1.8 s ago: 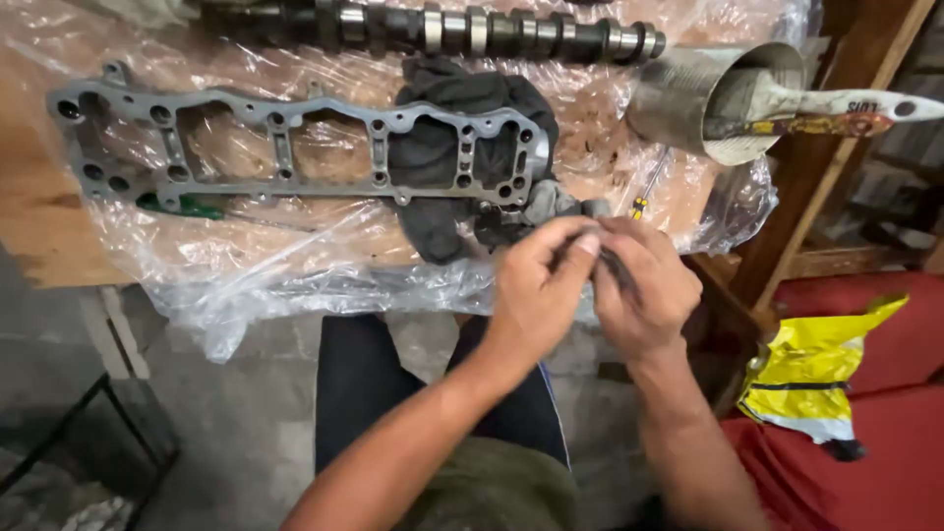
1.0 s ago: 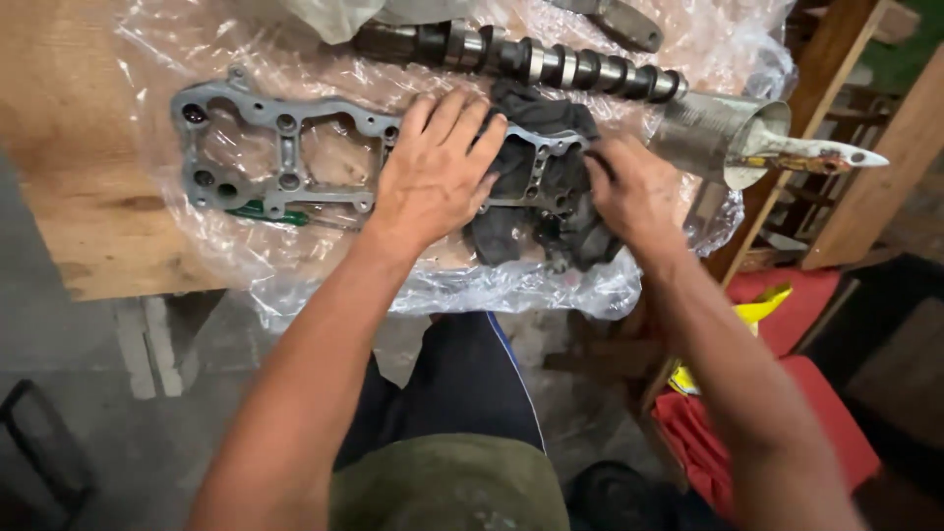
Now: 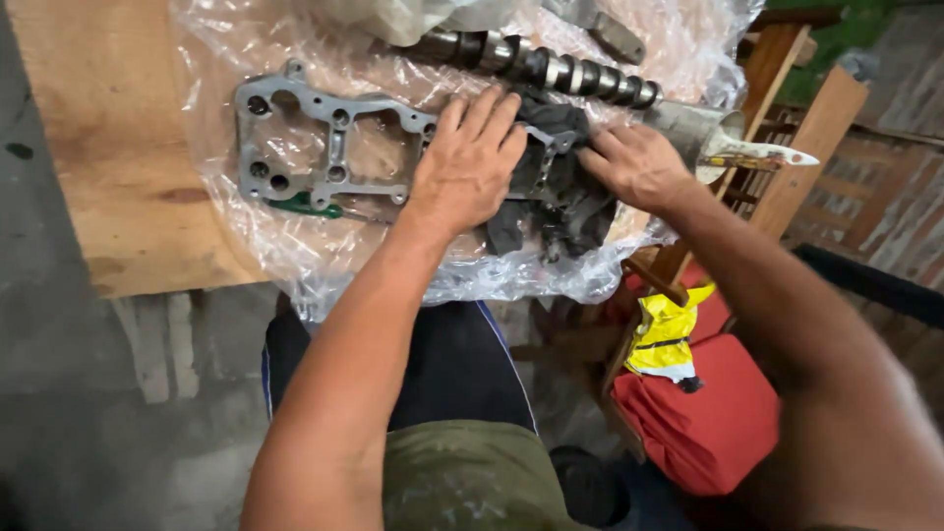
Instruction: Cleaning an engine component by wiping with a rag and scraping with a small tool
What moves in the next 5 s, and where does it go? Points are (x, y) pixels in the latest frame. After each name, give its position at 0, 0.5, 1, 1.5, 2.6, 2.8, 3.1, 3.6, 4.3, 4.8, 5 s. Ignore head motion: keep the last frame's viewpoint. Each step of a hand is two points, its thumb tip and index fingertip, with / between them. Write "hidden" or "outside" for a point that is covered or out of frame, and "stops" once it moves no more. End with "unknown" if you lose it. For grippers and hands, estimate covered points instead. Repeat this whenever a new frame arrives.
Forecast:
grey cleaning rag: (587, 204) (581, 205) (578, 204) (584, 209) (603, 217) (613, 219) (646, 239) (644, 233) (618, 229) (627, 216) (614, 203)
small yellow-handled screwdriver: (637, 199) (637, 199) (637, 199) (637, 199) (637, 199) (637, 199) (637, 199) (637, 199) (627, 209) (644, 238) (629, 212)
left hand: (498, 155)/(519, 128) (494, 168)/(521, 135) (506, 189)/(519, 142) (514, 186)/(517, 140) (511, 181)/(509, 132) (519, 174)/(520, 136) (652, 284)/(658, 253) (638, 260)/(634, 252) (623, 230)/(602, 215) (621, 185)/(617, 158) (595, 166)/(603, 144)
right hand: (598, 156)/(585, 148) (595, 159)/(587, 155) (604, 164)/(598, 157) (591, 157)/(600, 169) (649, 229)/(653, 216) (662, 231)/(660, 216) (692, 260)/(679, 242) (664, 235)/(679, 232) (614, 221)/(636, 200) (629, 244)/(631, 226) (615, 215)/(617, 199)

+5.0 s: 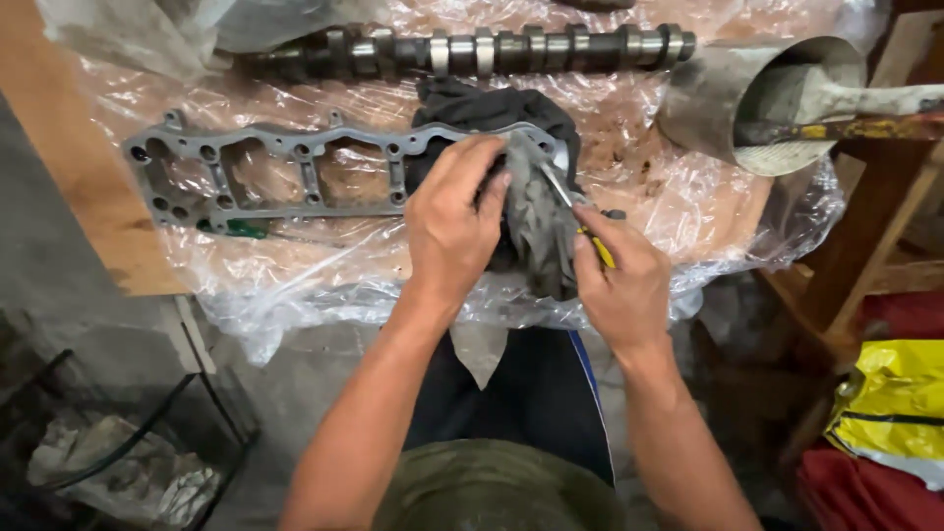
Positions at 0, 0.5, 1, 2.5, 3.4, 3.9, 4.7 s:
grey cleaning rag: (543, 218) (540, 217) (551, 226) (533, 200) (538, 213) (537, 211) (534, 207)
small yellow-handled screwdriver: (584, 230) (571, 241) (589, 242) (571, 188) (562, 120) (575, 202) (571, 200)
left hand: (510, 169)/(506, 139) (527, 164)/(530, 121) (521, 190)/(525, 133) (495, 197)/(504, 126) (498, 206)/(509, 124) (495, 204)/(507, 132) (502, 208)/(507, 154)
right hand: (583, 233)/(577, 210) (569, 250)/(567, 224) (588, 254)/(588, 227) (570, 208)/(567, 176) (573, 152)/(576, 148) (567, 214)/(575, 181) (570, 213)/(569, 179)

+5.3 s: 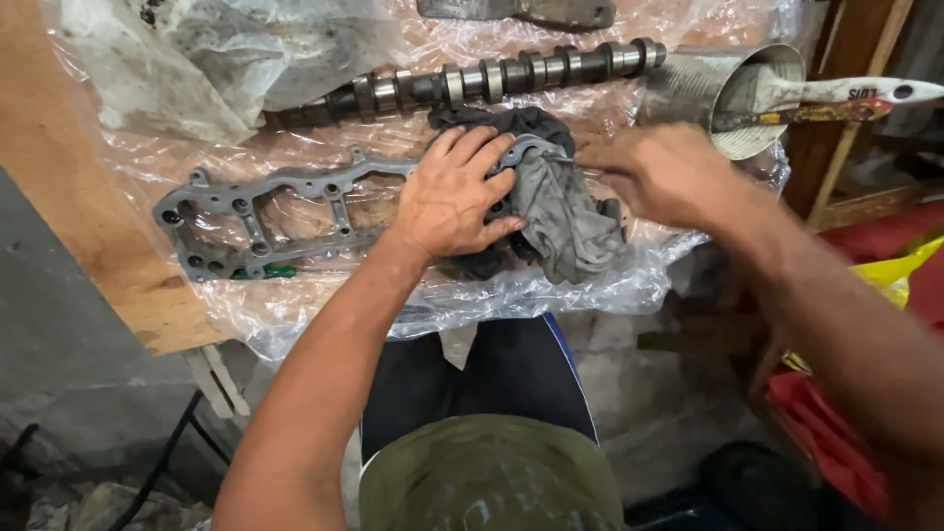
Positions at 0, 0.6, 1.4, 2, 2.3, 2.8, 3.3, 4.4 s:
grey cleaning rag: (563, 215) (556, 213) (549, 214) (525, 208) (529, 193) (529, 193) (528, 184) (528, 199)
small yellow-handled screwdriver: (590, 165) (577, 140) (615, 188) (551, 180) (549, 203) (533, 207) (523, 197) (527, 188)
left hand: (518, 226)/(509, 176) (524, 226)/(505, 172) (501, 205)/(514, 165) (440, 220)/(436, 197) (465, 206)/(460, 189) (465, 185)/(452, 147) (465, 191)/(457, 149) (454, 203)/(457, 153)
right hand: (603, 180)/(585, 167) (574, 156)/(568, 164) (582, 198)/(606, 178) (519, 197)/(531, 167) (570, 227)/(550, 200) (545, 222)/(522, 194) (530, 209)/(510, 185) (529, 199)/(516, 175)

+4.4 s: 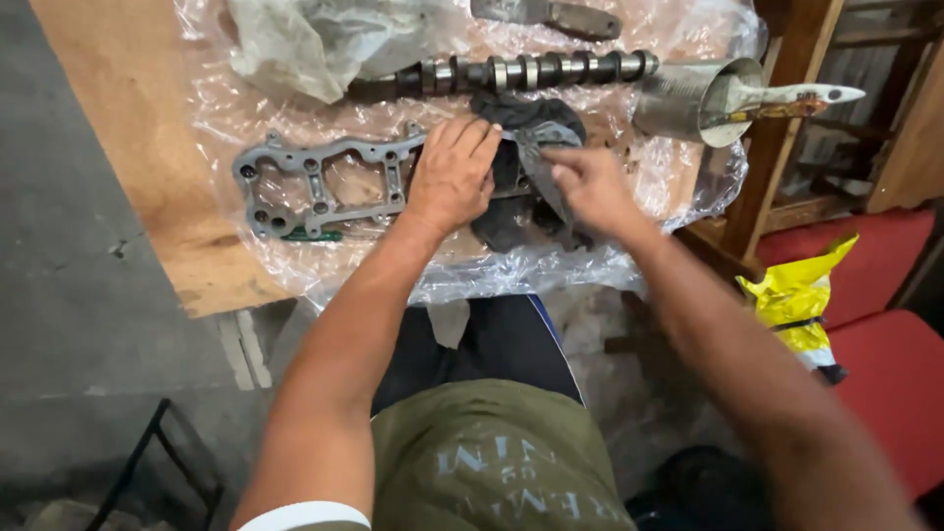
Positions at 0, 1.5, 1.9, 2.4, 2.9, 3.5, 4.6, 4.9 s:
grey cleaning rag: (552, 170) (633, 231) (530, 222) (523, 198) (512, 187) (514, 192) (492, 204) (506, 219)
small yellow-handled screwdriver: (552, 159) hidden hidden (493, 211) (491, 214) (475, 177) hidden hidden
left hand: (487, 173)/(497, 126) (637, 324)/(622, 234) (468, 239)/(471, 223) (457, 180)/(466, 154) (454, 173)/(433, 131) (436, 167)/(446, 133) (431, 157)/(456, 124) (429, 171)/(448, 135)
right hand: (555, 167)/(541, 150) (671, 274)/(674, 263) (561, 251)/(555, 222) (496, 216)/(483, 187) (494, 227)/(487, 200) (481, 188)/(467, 162) (503, 180)/(471, 154) (527, 174)/(531, 181)

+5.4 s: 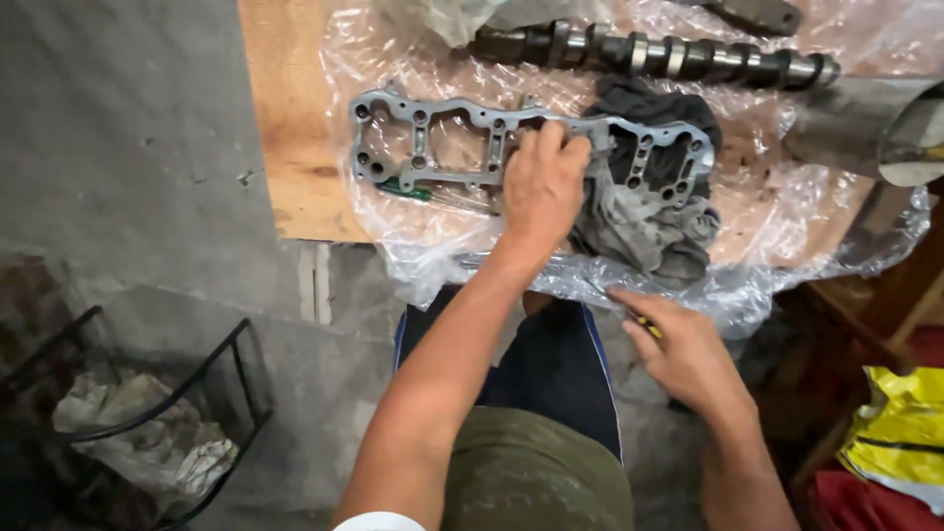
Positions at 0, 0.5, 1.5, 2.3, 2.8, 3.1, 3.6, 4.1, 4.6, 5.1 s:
grey cleaning rag: (634, 221) (584, 199) (573, 198) (592, 202) (602, 217) (596, 213) (558, 199) (569, 216) (605, 225) (628, 253)
small yellow-handled screwdriver: (640, 319) (574, 238) (508, 203) (504, 165) (512, 157) (458, 182) (504, 120) (514, 155) (522, 185) (653, 306)
left hand: (586, 157)/(576, 159) (489, 148)/(483, 134) (486, 135)/(483, 111) (468, 134)/(477, 109) (462, 131)/(480, 115) (463, 134)/(484, 108) (453, 134)/(491, 104) (460, 132)/(478, 92) (458, 119)/(475, 104) (504, 211)/(498, 182)
right hand: (623, 327)/(612, 294) (557, 239)/(554, 203) (500, 209)/(490, 171) (502, 170)/(506, 144) (513, 168)/(511, 141) (474, 155)/(501, 136) (525, 132)/(498, 123) (491, 155)/(504, 144) (520, 200)/(523, 186) (622, 300)/(635, 297)

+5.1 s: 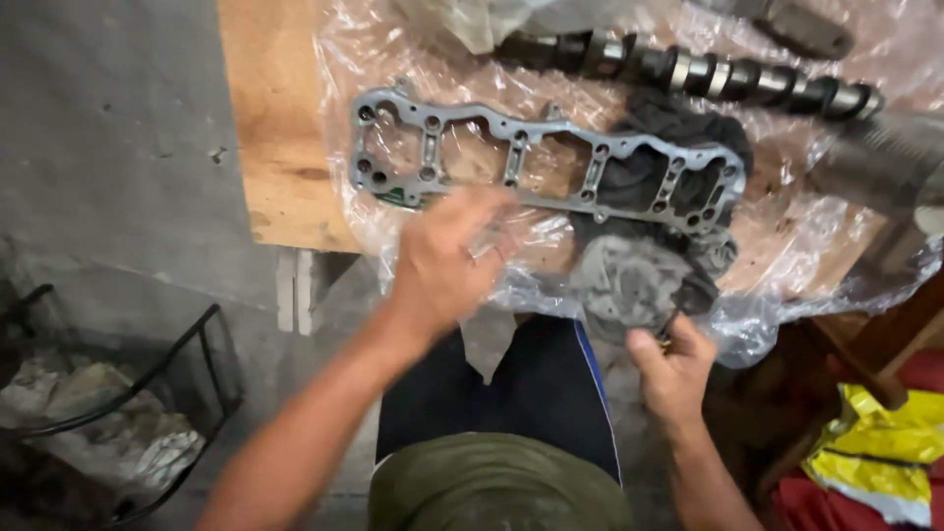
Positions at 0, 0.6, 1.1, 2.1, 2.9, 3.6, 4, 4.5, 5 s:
grey cleaning rag: (642, 277) (641, 268) (627, 237) (638, 251) (642, 260) (620, 264) (683, 260) (663, 245) (645, 246)
small yellow-handled screwdriver: (665, 336) (648, 310) (678, 272) (587, 234) (582, 222) (638, 309) (673, 364) (682, 231) (683, 233)
left hand: (524, 238)/(518, 205) (577, 297)/(590, 289) (579, 216)/(571, 198) (563, 231)/(608, 118) (565, 222)/(610, 126) (577, 237)/(609, 129) (642, 240)/(638, 231) (646, 223)/(656, 206) (619, 237)/(671, 128)
right hand: (633, 328)/(645, 325) (601, 310)/(621, 300) (656, 247)/(666, 216) (587, 248)/(596, 215) (571, 234)/(594, 209) (632, 222)/(610, 207) (654, 363)/(658, 330) (693, 258)/(678, 231) (688, 242)/(678, 218)

